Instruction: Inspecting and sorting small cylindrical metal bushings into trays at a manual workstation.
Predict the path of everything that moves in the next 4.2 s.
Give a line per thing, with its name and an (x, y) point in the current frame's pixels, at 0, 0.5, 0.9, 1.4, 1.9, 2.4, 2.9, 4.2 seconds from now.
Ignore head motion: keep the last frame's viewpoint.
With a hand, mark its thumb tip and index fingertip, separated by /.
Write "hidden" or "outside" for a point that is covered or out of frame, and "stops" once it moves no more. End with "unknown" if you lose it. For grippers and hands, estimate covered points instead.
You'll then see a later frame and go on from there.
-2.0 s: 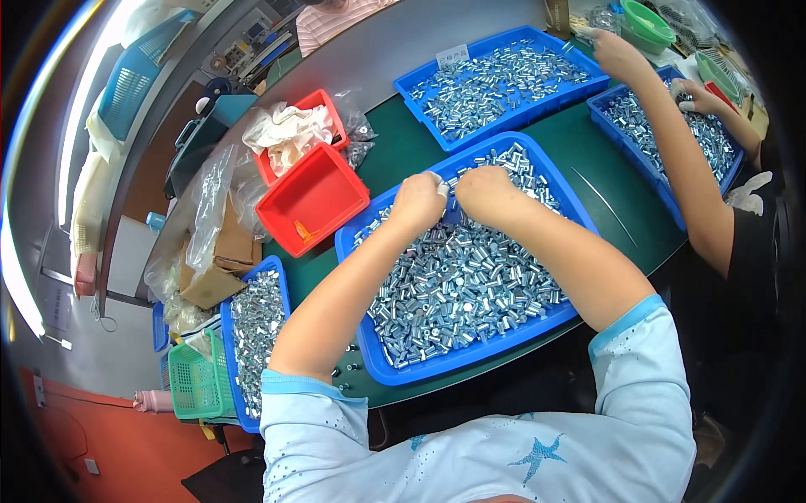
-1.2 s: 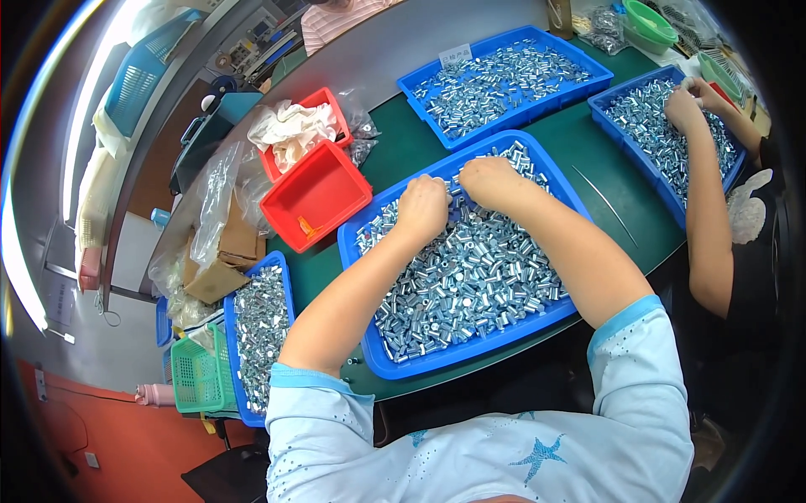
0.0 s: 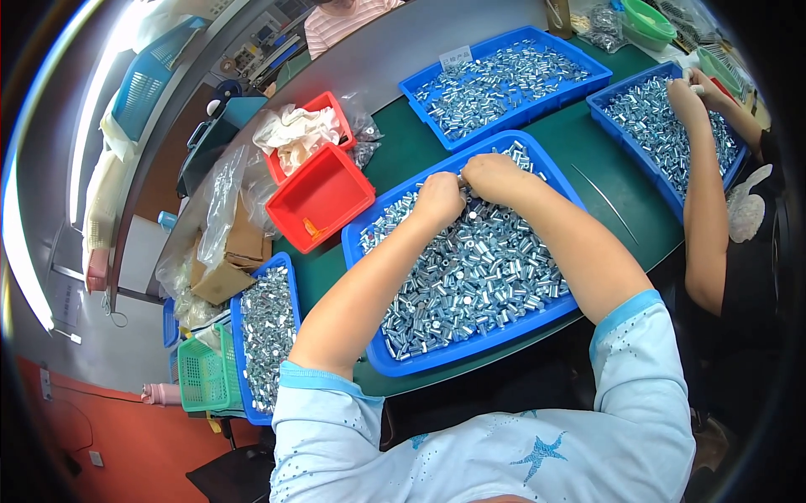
bunch of silver metal bushings: (461, 184) (456, 178) (417, 234) (416, 335) (488, 393) (493, 405) (494, 409) (500, 414)
left hand: (460, 196)/(456, 194) (444, 195)/(447, 192) (427, 244)/(425, 237) (416, 340)/(415, 327) (481, 395)/(482, 383) (488, 414)/(490, 401) (492, 419)/(493, 404) (495, 421)/(497, 409)
right hand: (479, 184)/(474, 183) (475, 182)/(472, 182) (474, 185)/(471, 184) (424, 339)/(414, 327) (490, 397)/(486, 379) (494, 410)/(495, 395) (499, 413)/(496, 397) (501, 418)/(501, 402)

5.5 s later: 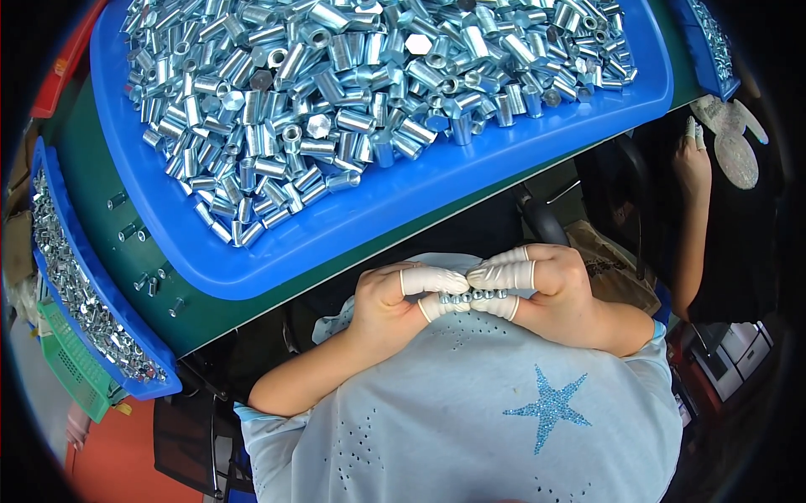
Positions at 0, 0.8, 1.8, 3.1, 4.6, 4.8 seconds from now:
bunch of silver metal bushings: (472, 297) (470, 296) (459, 296) outside hidden hidden
left hand: (460, 300)/(457, 281) (459, 306)/(457, 283) (449, 316)/(446, 290) (157, 346)/(132, 319) outside outside
right hand: (478, 308)/(477, 280) (476, 310)/(474, 282) (462, 313)/(457, 290) unknown

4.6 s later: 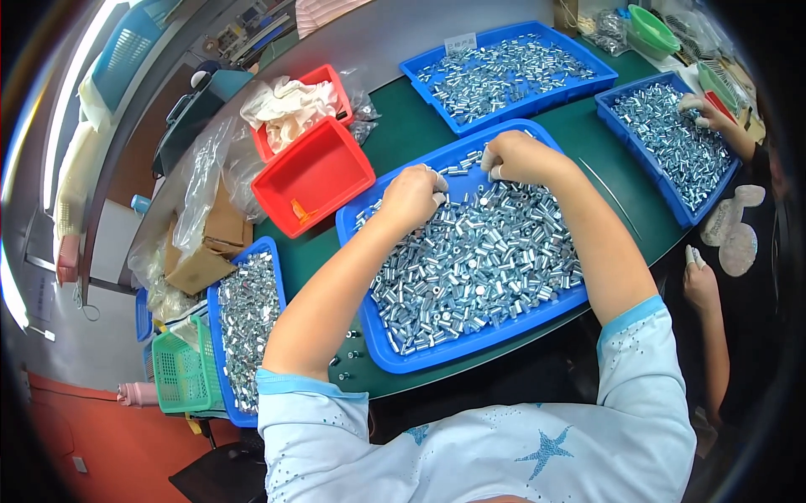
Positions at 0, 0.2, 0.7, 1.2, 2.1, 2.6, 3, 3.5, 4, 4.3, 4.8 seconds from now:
bunch of silver metal bushings: hidden hidden hidden (453, 172) (445, 176) (440, 178) (383, 252) (375, 334) (375, 362) (415, 357) (487, 363)
left hand: (439, 195)/(442, 182) (443, 193)/(447, 185) (444, 196)/(451, 191) (455, 185)/(450, 174) (457, 186)/(457, 174) (444, 189)/(443, 172) (390, 260)/(384, 234) (382, 343)/(373, 319) (383, 371)/(372, 348) (418, 366)/(407, 341) (478, 373)/(471, 354)
right hand: (496, 171)/(492, 165) (497, 182)/(492, 173) (490, 185)/(482, 181) (474, 182)/(469, 175) (496, 170)/(493, 166) (484, 178)/(481, 178) (488, 165)/(489, 162) (482, 168)/(490, 164) (477, 174)/(479, 172) (489, 161)/(490, 159) (493, 370)/(487, 354)

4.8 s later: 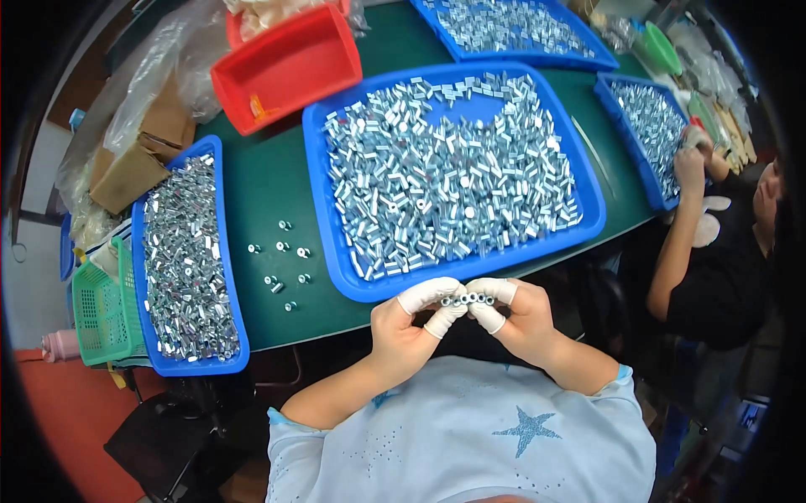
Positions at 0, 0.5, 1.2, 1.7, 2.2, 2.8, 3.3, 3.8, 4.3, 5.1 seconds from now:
bunch of silver metal bushings: (467, 299) (484, 335) (478, 341) (469, 351) (466, 358) (464, 358) (464, 358) (457, 359) (418, 365) (318, 336)
left hand: (457, 311)/(453, 287) (470, 343)/(468, 329) (469, 353)/(462, 330) (461, 360)/(444, 336) (458, 367)/(442, 343) (457, 368)/(440, 342) (457, 369)/(439, 341) (449, 370)/(432, 348) (408, 377)/(391, 366) (316, 349)/(292, 342)
right hand: (472, 309)/(467, 290) (480, 342)/(479, 319) (479, 346)/(479, 328) (471, 357)/(469, 343) (471, 363)/(468, 347) (468, 362)/(465, 347) (468, 361)/(465, 347) (460, 364)/(459, 350) (418, 368)/(418, 354) (329, 341)/(324, 327)

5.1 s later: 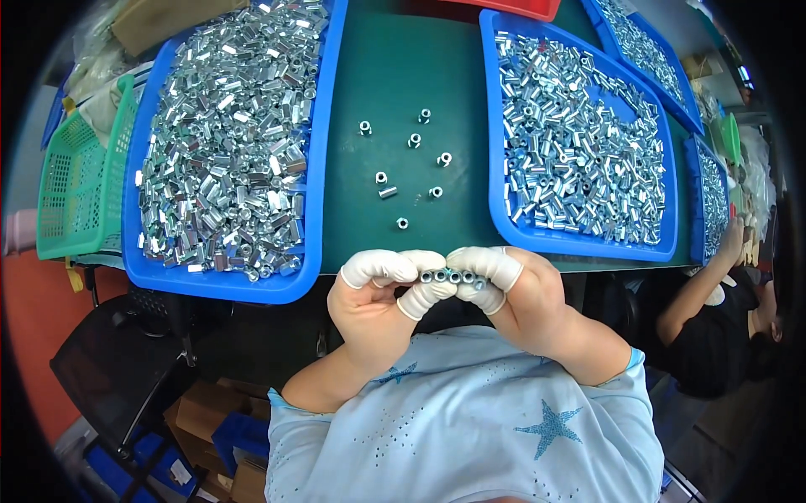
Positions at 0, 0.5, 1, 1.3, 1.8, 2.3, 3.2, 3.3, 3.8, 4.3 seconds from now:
bunch of silver metal bushings: (450, 277) (471, 258) (476, 288) (508, 334) (520, 340) (528, 339) (530, 342) (529, 343) (526, 346) (522, 347)
left hand: (440, 295)/(405, 278) (448, 279)/(421, 263) (455, 308)/(432, 287) (492, 352)/(484, 324) (507, 350)/(503, 328) (514, 348)/(512, 326) (515, 351)/(513, 325) (513, 350)/(513, 327) (510, 354)/(510, 332) (509, 355)/(508, 332)
right hand: (459, 287)/(463, 266) (480, 262)/(480, 240) (498, 277)/(496, 247) (509, 345)/(510, 317) (519, 352)/(521, 327) (526, 352)/(528, 326) (529, 357)/(534, 328) stops

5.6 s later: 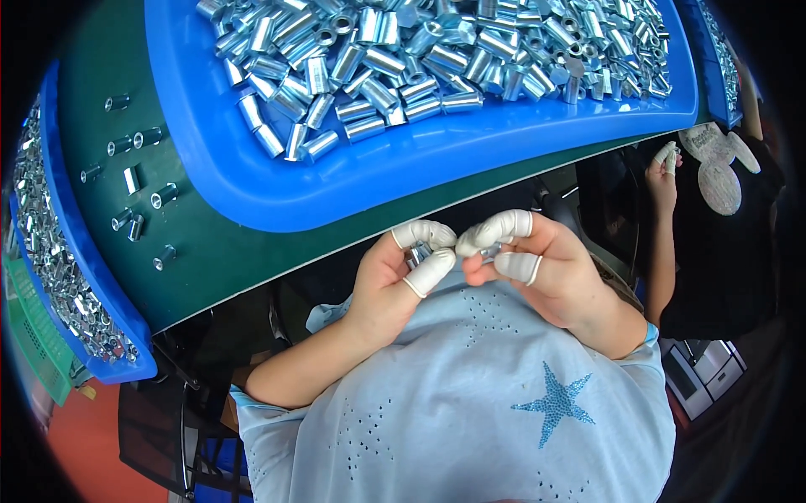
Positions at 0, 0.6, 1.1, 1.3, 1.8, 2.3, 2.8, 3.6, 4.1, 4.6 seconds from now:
bunch of silver metal bushings: (451, 254) (468, 271) (473, 271) (475, 272) (484, 275) (529, 299) hidden hidden hidden hidden
left hand: (444, 258)/(449, 242) (473, 271)/(481, 273) (469, 266)/(477, 279) (469, 266)/(478, 281) (471, 268)/(487, 279) (558, 157)/(574, 215) unknown
right hand: (507, 256)/(476, 221) (485, 274)/(475, 234) (482, 278)/(474, 229) (484, 279)/(478, 228) (488, 286)/(488, 225) (674, 139)/(705, 62) outside unknown

